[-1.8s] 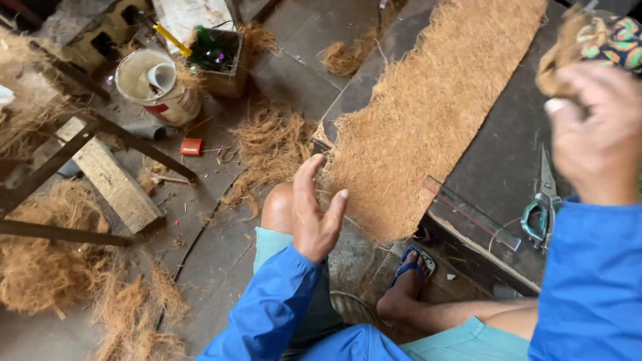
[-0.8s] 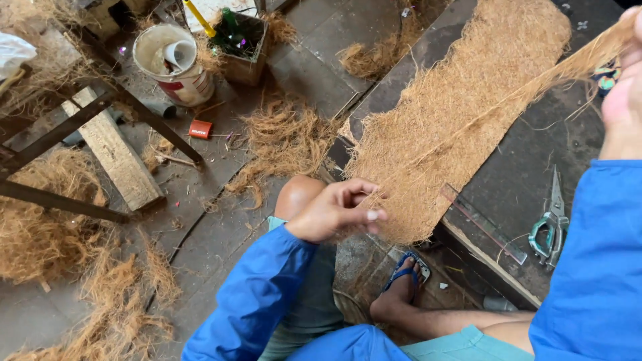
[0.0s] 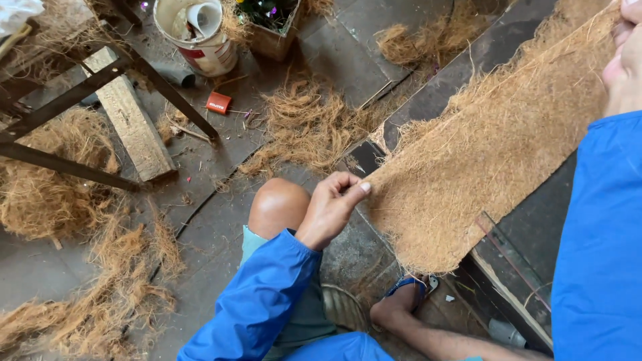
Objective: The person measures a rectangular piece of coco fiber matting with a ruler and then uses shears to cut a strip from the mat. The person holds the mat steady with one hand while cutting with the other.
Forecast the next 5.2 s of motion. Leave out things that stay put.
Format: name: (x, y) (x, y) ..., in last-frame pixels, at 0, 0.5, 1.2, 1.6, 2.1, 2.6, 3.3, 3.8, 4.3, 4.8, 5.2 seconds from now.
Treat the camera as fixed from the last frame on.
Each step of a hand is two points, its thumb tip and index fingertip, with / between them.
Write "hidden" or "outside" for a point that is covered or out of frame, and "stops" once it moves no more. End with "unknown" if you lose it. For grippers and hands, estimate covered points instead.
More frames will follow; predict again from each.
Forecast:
wide coco fiber mat: (492, 150) (492, 150) (492, 150) (492, 150) (492, 150) (492, 150) (492, 150) (492, 150) (512, 133) (502, 141) (523, 137)
narrow coco fiber strip: (487, 95) (472, 104) (466, 102) (465, 103) (465, 104) (462, 104) (465, 104) (463, 103) (480, 82) (505, 131) (505, 131)
left hand: (370, 185)/(367, 193) (377, 185)/(371, 190) (381, 172)/(378, 177) (383, 172)/(379, 179) (382, 171)/(378, 180) (382, 169)/(377, 179) (383, 173)/(378, 180) (384, 172)/(379, 179) (387, 189)/(374, 171) (438, 248)/(427, 231) (450, 255)/(446, 261)
right hand: (623, 2)/(636, 7) (581, 18)/(601, 4) (567, 16)/outside (553, 22)/(567, 5) (551, 27)/(560, 12) (545, 33)/(557, 14) (561, 26)/(570, 14) (560, 27)/(575, 7) (581, 178)/(589, 160) (523, 285)/(538, 269) (538, 297)/(552, 291)

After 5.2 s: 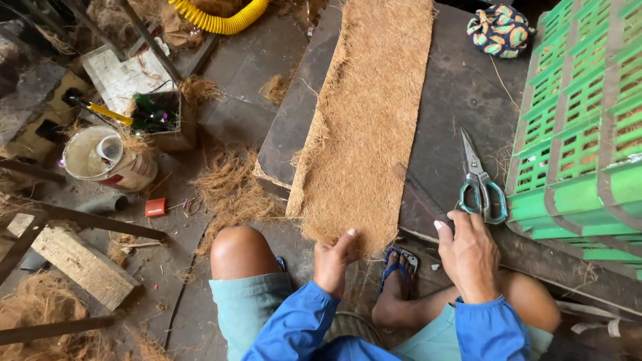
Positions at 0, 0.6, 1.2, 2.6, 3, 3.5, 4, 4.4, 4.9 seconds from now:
wide coco fiber mat: (366, 115) (359, 142) (363, 125) (361, 144) (361, 143) stops
clear plastic ruler: (423, 198) (422, 205) (385, 173) (389, 193) stops
left hand: (355, 230)/(358, 236) (357, 261)/(350, 257) (358, 212)/(355, 221) (381, 246)/(383, 216) (381, 243)/(382, 215) (381, 245)/(382, 215) (378, 247)/(381, 216) (376, 245)/(381, 216) (379, 254)/(380, 216)
right hand: (439, 225)/(449, 215) (444, 234)/(448, 216) (413, 182)/(409, 178) (423, 192)/(415, 186) (423, 194)/(417, 188) stops

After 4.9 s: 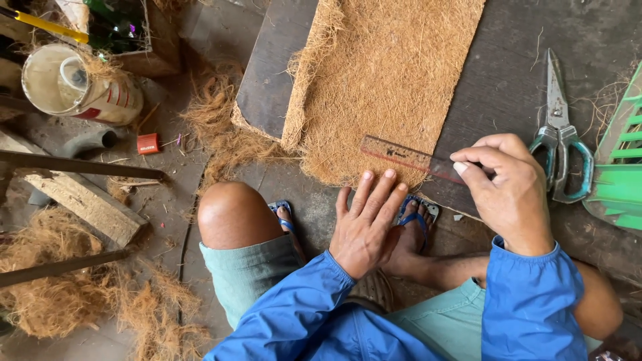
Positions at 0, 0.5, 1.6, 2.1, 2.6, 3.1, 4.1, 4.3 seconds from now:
wide coco fiber mat: (386, 68) (389, 61) (420, 75) (411, 84) (411, 90) (419, 105) (424, 111) (428, 100)
clear plastic ruler: (417, 160) (418, 157) (559, 51) (571, 64) stops
teal-handled shears: (558, 130) (558, 130) (558, 130) (546, 143) (475, 278) (400, 298) (408, 263) (417, 250)
left hand: (396, 230)/(402, 187) (355, 176)/(351, 186) (393, 209)/(397, 218) (386, 209)/(391, 216) (382, 207)/(381, 219) (394, 219)/(393, 237) (405, 212)/(392, 221) (417, 197)/(411, 197)
right hand: (461, 162)/(454, 156) (461, 163)/(453, 157) (591, 97)/(618, 73) (536, 179)/(563, 150) (468, 319)/(459, 280) (393, 329)/(389, 302) (404, 289)/(401, 258) (411, 272)/(405, 250)

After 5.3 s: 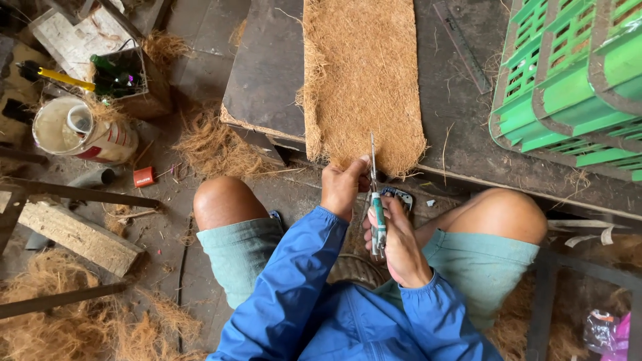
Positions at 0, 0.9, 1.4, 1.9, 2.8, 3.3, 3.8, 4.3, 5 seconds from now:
wide coco fiber mat: (363, 75) (365, 81) (365, 79) (366, 81) (365, 84) stops
left hand: (367, 160)/(365, 165) (366, 159)/(365, 165) (367, 152)/(366, 156) (369, 161)/(367, 167) (367, 161)/(366, 167) (369, 166)/(366, 172) (368, 170)/(366, 177) (370, 175)/(367, 184) (368, 222)/(354, 228)
right hand: (372, 210)/(369, 204) (373, 215)/(370, 211) (373, 217)/(371, 211) (373, 214)/(371, 210) (374, 222)/(373, 216) (375, 216)/(372, 212) stops

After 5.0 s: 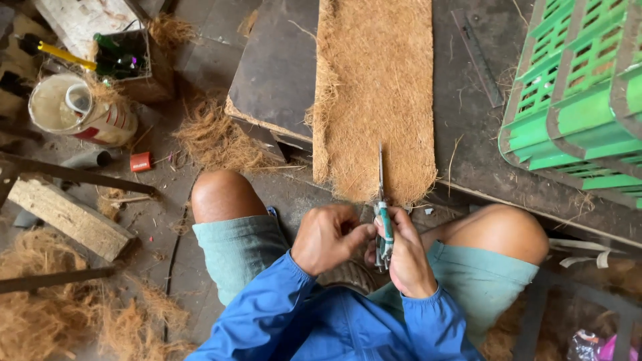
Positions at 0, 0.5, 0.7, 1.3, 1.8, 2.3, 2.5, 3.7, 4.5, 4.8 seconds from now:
left hand: (371, 227)/(356, 233) (360, 182)/(370, 154) (362, 185)/(372, 158) (360, 184)/(373, 157) (360, 181)/(374, 158) (360, 182)/(375, 157) (360, 182)/(374, 159) (358, 183)/(374, 160) (359, 188)/(376, 164) (359, 190)/(376, 166)

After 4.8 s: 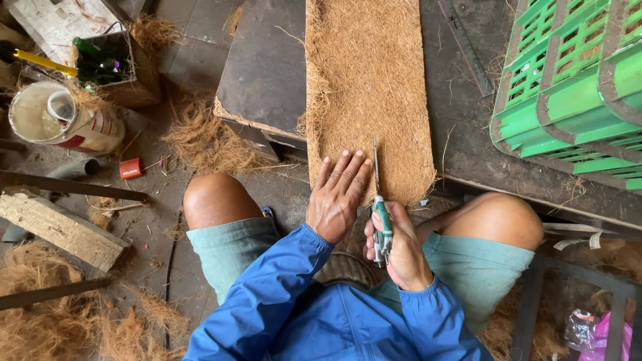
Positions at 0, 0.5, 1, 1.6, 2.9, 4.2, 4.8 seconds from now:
teal-handled shears: (379, 203) (379, 203) (379, 204) (381, 201) (381, 195) stops
left hand: (354, 185)/(370, 160) (355, 184)/(371, 160) (358, 186)/(372, 161) (364, 191)/(373, 165) (363, 198)/(376, 174) stops
right hand: (377, 215)/(372, 211) (376, 215)/(372, 211) (375, 217)/(370, 213) (377, 214)/(372, 209) (376, 206)/(371, 204) (374, 199)/(370, 199) (378, 203)/(372, 201)

